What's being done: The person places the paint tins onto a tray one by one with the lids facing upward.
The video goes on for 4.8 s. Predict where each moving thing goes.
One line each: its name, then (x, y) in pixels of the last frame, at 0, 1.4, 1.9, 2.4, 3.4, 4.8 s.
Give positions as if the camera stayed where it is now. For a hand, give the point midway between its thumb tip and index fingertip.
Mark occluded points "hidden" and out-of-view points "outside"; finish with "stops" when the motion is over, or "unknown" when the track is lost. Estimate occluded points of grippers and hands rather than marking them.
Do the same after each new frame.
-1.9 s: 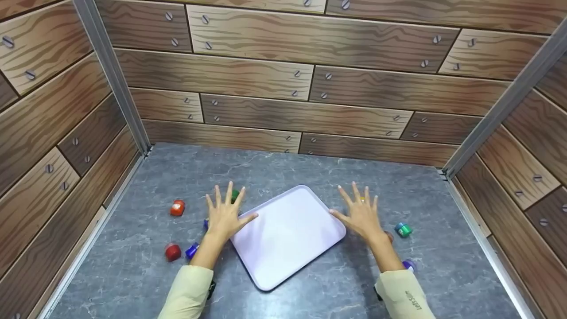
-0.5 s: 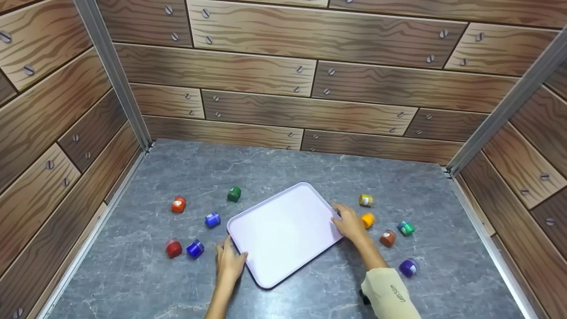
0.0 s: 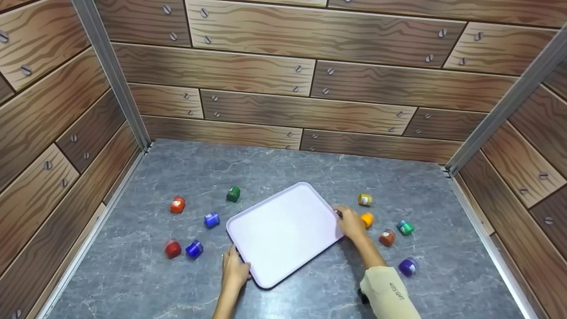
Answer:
left hand: (251, 255) (246, 246) (246, 244) (246, 239) (248, 230) (250, 237)
right hand: (342, 216) (348, 226) (351, 231) (353, 236) (355, 245) (356, 243)

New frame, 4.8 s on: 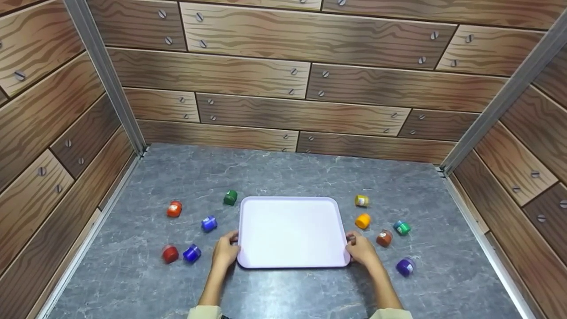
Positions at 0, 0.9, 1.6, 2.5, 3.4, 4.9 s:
orange paint tin: (362, 221) (362, 221) (360, 221) (360, 219) (357, 220) (342, 232)
right hand: (354, 244) (373, 219) (372, 220) (368, 223) (364, 222) (349, 233)

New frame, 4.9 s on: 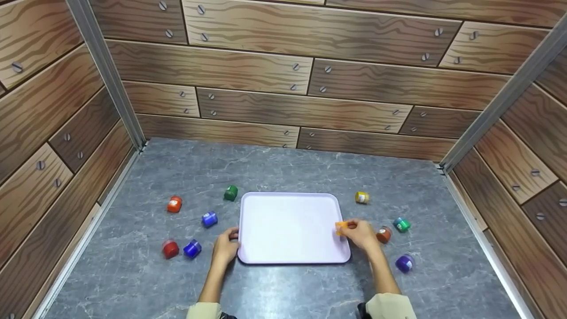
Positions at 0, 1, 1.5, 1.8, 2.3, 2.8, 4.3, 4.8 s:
orange paint tin: (342, 229) (337, 236) (336, 242) (337, 245) stops
right hand: (349, 230) (342, 237) (340, 245) (341, 247) (340, 248) (342, 246) (420, 256) (417, 260)

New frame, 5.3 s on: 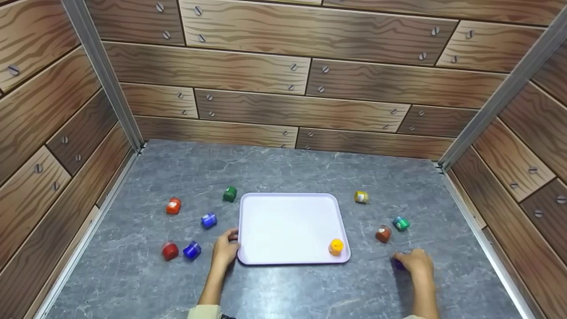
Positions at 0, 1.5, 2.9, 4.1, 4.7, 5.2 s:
purple paint tin: (399, 261) (383, 249) (352, 240) (327, 241) (323, 244) (318, 248)
right hand: (408, 259) (390, 247) (355, 240) (331, 241) (327, 245) (323, 248)

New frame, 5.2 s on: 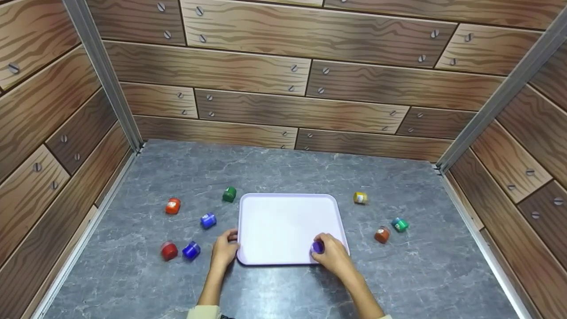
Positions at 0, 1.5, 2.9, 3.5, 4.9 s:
right hand: (322, 249) (335, 235) (396, 234) (387, 238) (384, 235)

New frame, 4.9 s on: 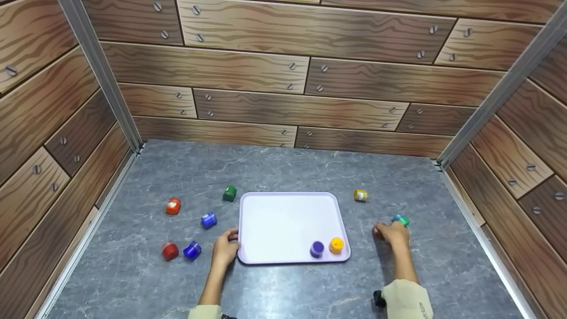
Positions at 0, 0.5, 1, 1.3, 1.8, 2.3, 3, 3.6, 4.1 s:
brown paint tin: (377, 232) (376, 232) (371, 228) (367, 227) (358, 226) (348, 227) (335, 227) (320, 231) (309, 235)
right hand: (385, 232) (383, 230) (378, 227) (373, 225) (363, 226) (355, 225) (341, 228) (325, 232) (314, 235)

